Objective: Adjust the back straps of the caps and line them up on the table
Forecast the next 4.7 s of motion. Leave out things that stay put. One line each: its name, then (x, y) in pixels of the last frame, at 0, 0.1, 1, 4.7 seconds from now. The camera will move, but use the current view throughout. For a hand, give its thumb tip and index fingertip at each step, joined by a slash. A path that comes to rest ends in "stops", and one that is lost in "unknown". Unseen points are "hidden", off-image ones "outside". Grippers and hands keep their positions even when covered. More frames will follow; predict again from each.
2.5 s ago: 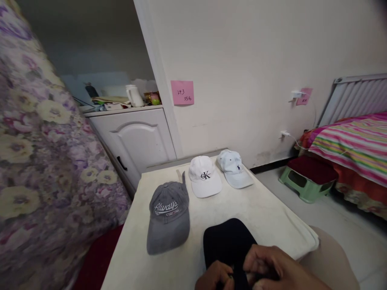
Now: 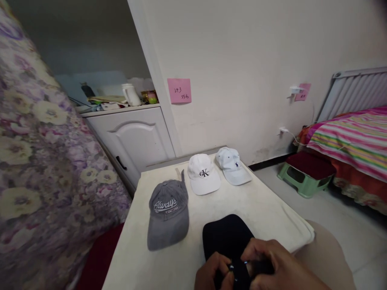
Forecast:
right hand: (257, 285)/(246, 268) (254, 278)/(247, 265) (249, 266)/(248, 259) (244, 270)/(245, 257)

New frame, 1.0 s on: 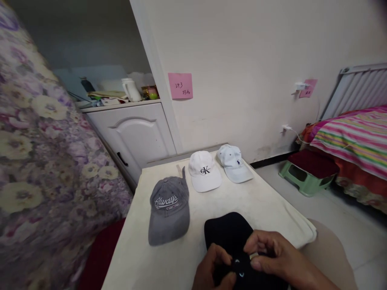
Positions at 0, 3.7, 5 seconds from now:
dark navy baseball cap: (236, 251) (228, 244) (230, 245)

